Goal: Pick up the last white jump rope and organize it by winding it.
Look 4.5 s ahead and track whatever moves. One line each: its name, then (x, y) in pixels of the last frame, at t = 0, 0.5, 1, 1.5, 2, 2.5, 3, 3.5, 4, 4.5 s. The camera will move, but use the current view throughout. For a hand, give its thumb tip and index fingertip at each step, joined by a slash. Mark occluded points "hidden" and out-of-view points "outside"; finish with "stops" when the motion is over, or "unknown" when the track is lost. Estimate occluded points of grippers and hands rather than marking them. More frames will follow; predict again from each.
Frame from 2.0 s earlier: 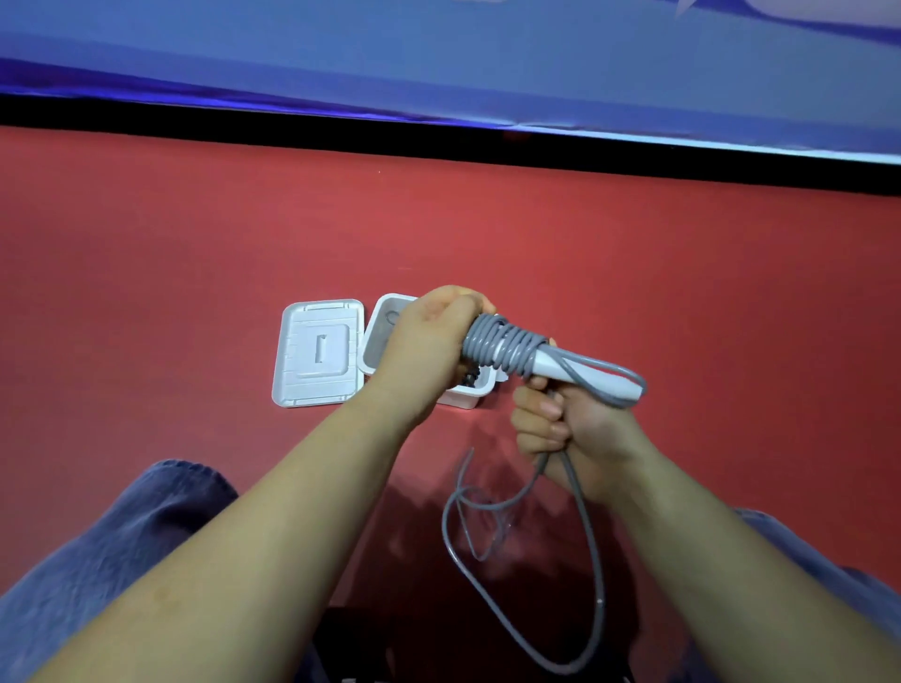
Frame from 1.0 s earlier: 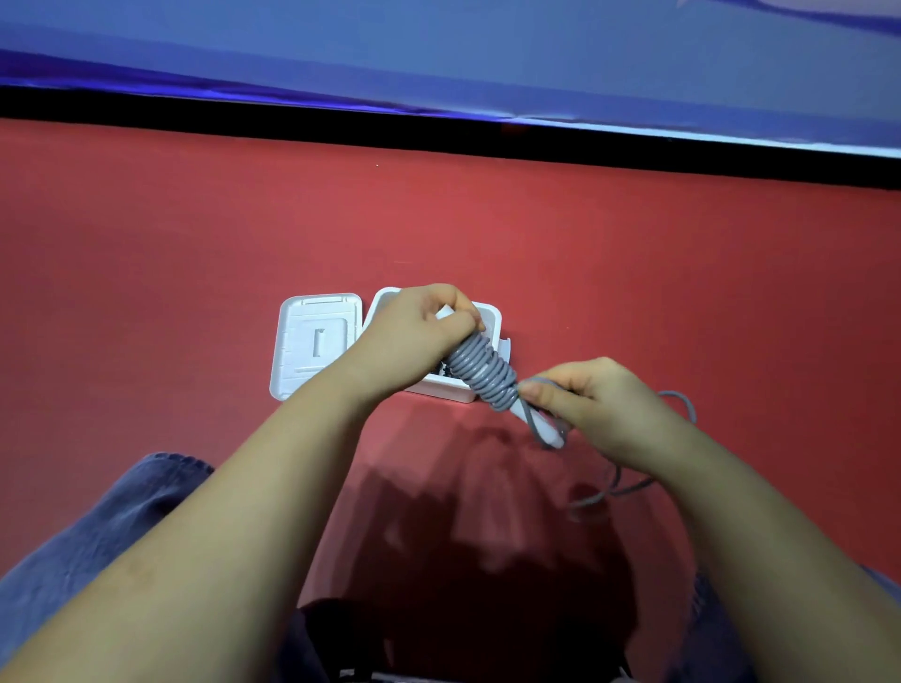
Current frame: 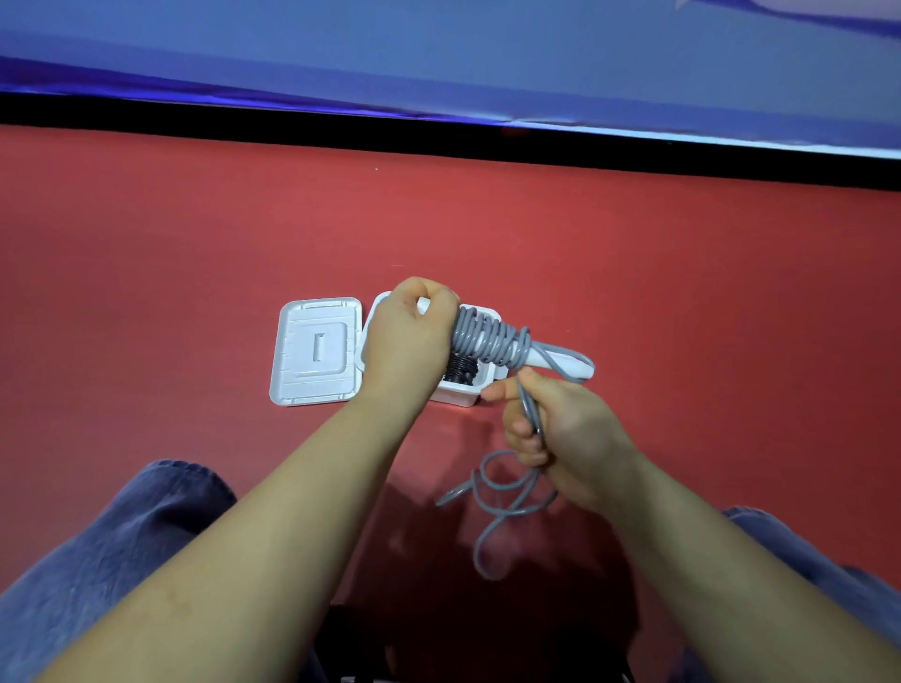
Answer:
white-handled jump rope with grey cord: (496, 342) (486, 355) (489, 351) (490, 341) (524, 328) (500, 391) (476, 371) (429, 351) (443, 354) (490, 417)
left hand: (448, 290)/(456, 306) (454, 303)/(461, 315) (462, 300)/(466, 313) (450, 325)/(444, 333) (487, 292)/(491, 301) (521, 439)/(515, 432) (507, 426)/(502, 408) (471, 408)/(442, 389) (448, 390)/(432, 371) (482, 451)/(478, 423)
right hand: (513, 369)/(483, 397) (532, 369)/(543, 368) (544, 341)/(544, 402) (530, 363)/(529, 379) (578, 307)/(591, 352) (523, 348)/(541, 406) (520, 369)/(503, 382) (455, 381)/(476, 418) (449, 399)/(460, 412) (495, 378)/(526, 416)

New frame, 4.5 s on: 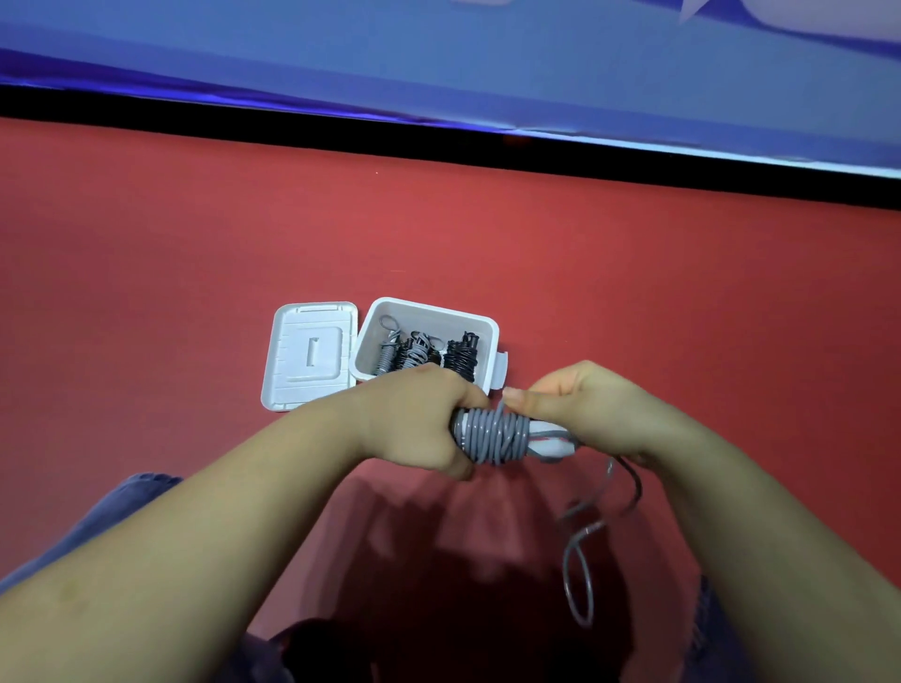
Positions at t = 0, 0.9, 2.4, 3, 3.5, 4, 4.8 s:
white-handled jump rope with grey cord: (486, 435) (444, 343) (453, 347) (493, 408) (493, 361) (475, 371) (470, 368)
left hand: (477, 470)/(473, 441) (454, 367)/(436, 346) (456, 365)/(441, 350) (479, 423)/(487, 398) (508, 399)/(487, 391) (475, 380)/(459, 367) (505, 399)/(501, 392)
right hand: (492, 396)/(523, 436) (481, 393)/(501, 423) (473, 392)/(487, 401) (531, 389)/(584, 420) (541, 329)/(518, 342) (493, 347)/(511, 397) (503, 334)/(514, 374)

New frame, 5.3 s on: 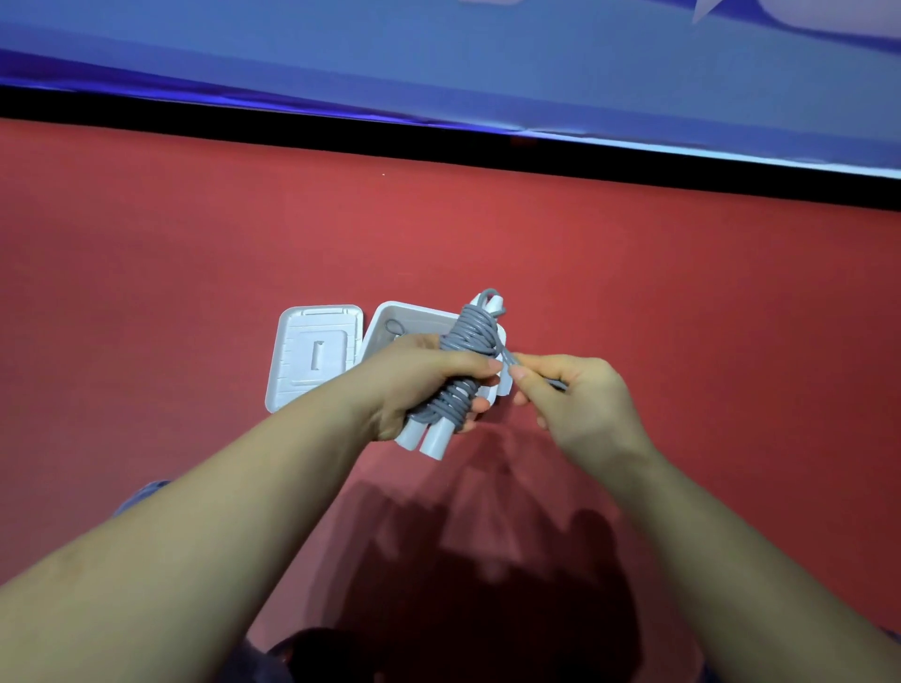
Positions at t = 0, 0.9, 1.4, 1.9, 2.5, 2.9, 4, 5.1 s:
white-handled jump rope with grey cord: (459, 373) (491, 403) (482, 378) (472, 410) (480, 394) (479, 411) (464, 412) (472, 397)
left hand: (503, 371)/(501, 361) (520, 404)/(508, 357) (532, 367)/(526, 363) (508, 362)/(528, 389) (513, 403)/(515, 359) (506, 432)/(515, 387) (500, 422)/(514, 382) (517, 409)/(521, 381)
right hand: (516, 364)/(497, 360) (495, 381)/(491, 407) (535, 348)/(522, 340) (529, 347)/(515, 345) (499, 397)/(514, 387) (498, 412)/(513, 405) (493, 403)/(520, 424) (504, 382)/(487, 361)

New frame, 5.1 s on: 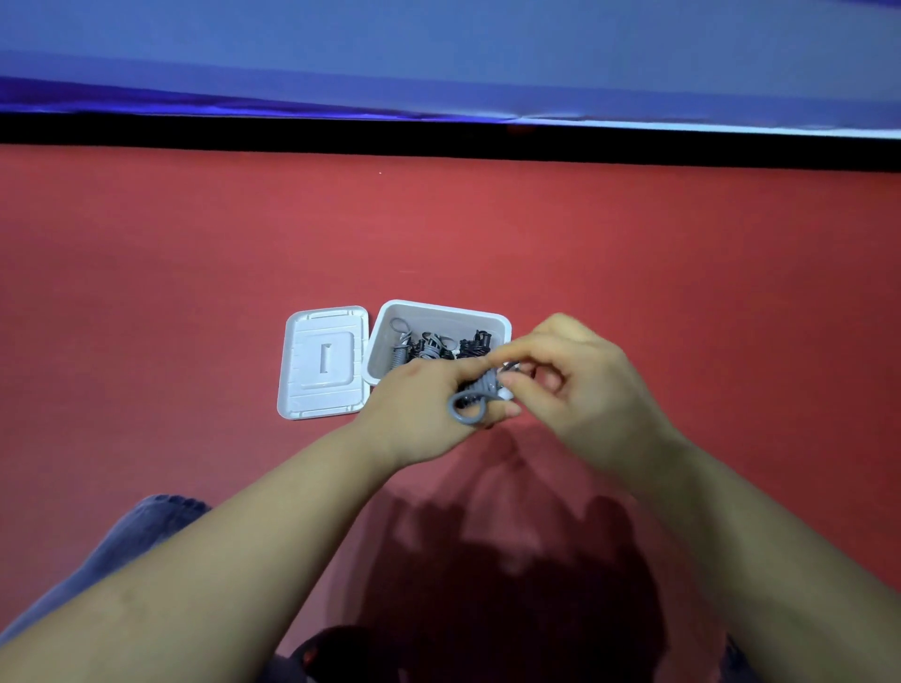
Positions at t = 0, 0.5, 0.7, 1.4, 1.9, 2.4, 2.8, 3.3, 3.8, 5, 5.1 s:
white-handled jump rope with grey cord: (476, 391) (482, 398) (492, 385) (489, 379) (490, 383) (501, 378) (501, 364) (541, 366) (597, 487) (442, 290) (446, 293)
left hand: (522, 400)/(525, 373) (533, 423)/(529, 408) (527, 402)/(532, 379) (512, 360)/(522, 331) (510, 360)/(500, 291) (521, 375)/(535, 300) (516, 387)/(488, 271) (544, 387)/(547, 307) (635, 527)/(596, 356) (431, 263)/(466, 223) (438, 269)/(462, 237)
right hand: (506, 374)/(488, 354) (492, 414)/(497, 402) (502, 383)/(513, 375) (537, 313)/(543, 315) (533, 334)/(540, 342) (539, 340)/(532, 323) (540, 334)/(540, 305) (571, 305)/(577, 313) (836, 364)/(835, 340) (438, 284)/(474, 181) (447, 283)/(473, 204)

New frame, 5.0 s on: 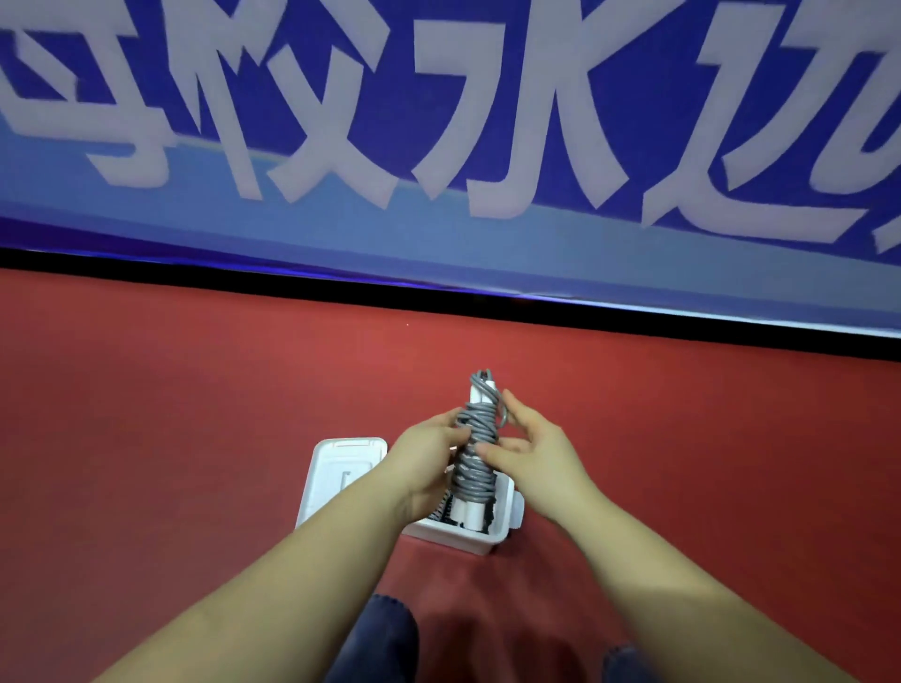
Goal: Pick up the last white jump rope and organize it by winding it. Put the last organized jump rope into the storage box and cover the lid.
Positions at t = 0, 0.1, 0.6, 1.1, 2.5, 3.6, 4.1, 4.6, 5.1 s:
white-handled jump rope with grey cord: (476, 453) (474, 450) (465, 491) (454, 489) (451, 511) (451, 511) (451, 511) hidden hidden
white plastic box lid with grey handle: (341, 479) (341, 479) (341, 479) (341, 479) (344, 487) (364, 443) (447, 456) (450, 498) (458, 501)
left hand: (471, 437)/(493, 412) (471, 436)/(487, 415) (458, 489)/(461, 478) (448, 490)/(446, 479) (305, 522)/(299, 513) (321, 436)/(319, 434) (377, 453)/(380, 448) (392, 495)/(393, 502) (400, 498)/(396, 512)
right hand: (476, 452)/(499, 388) (477, 447)/(495, 394) (472, 486)/(480, 471) (457, 483)/(467, 468) (334, 529)/(337, 503) (395, 436)/(391, 437) (505, 457)/(497, 455) (500, 501)/(518, 491) (511, 497)/(542, 493)

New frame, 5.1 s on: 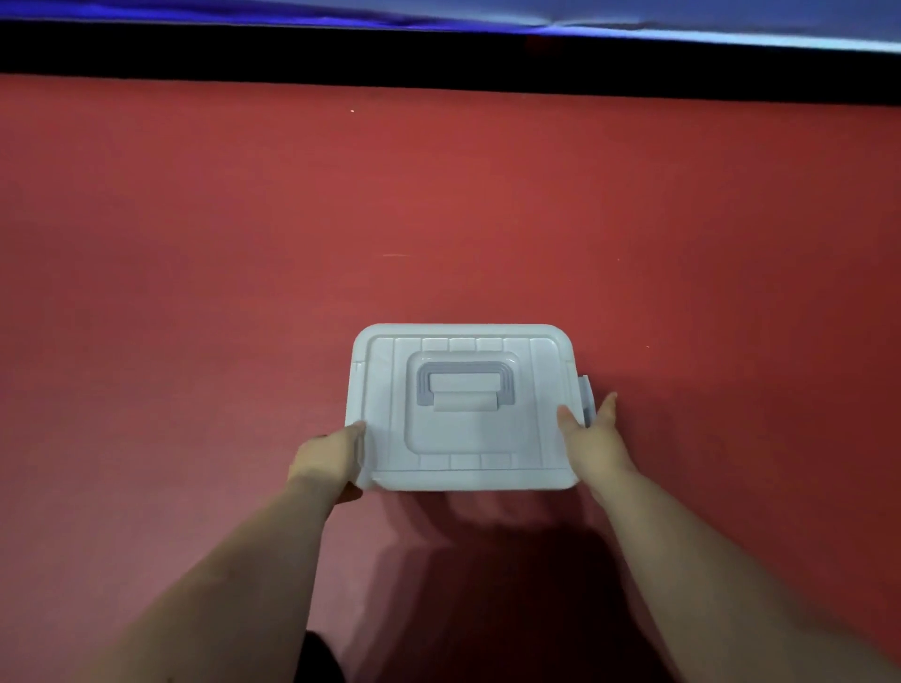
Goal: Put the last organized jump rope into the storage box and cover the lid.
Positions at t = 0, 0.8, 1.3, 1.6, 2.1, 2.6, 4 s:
white plastic box lid with grey handle: (465, 406) (464, 408) (467, 408) (466, 409) (466, 409) (466, 409) (505, 403)
left hand: (361, 425)/(358, 444) (359, 392)/(364, 388) (367, 394)/(382, 408) (365, 395)/(364, 387) (366, 394)/(368, 388) (365, 394)/(366, 388) (397, 391)/(400, 383)
right hand: (564, 406)/(616, 390) (565, 393)/(579, 376) (566, 394)/(566, 388) (570, 394)/(568, 388) (567, 394)/(570, 385) (574, 399)/(592, 374) (605, 415)/(601, 403)

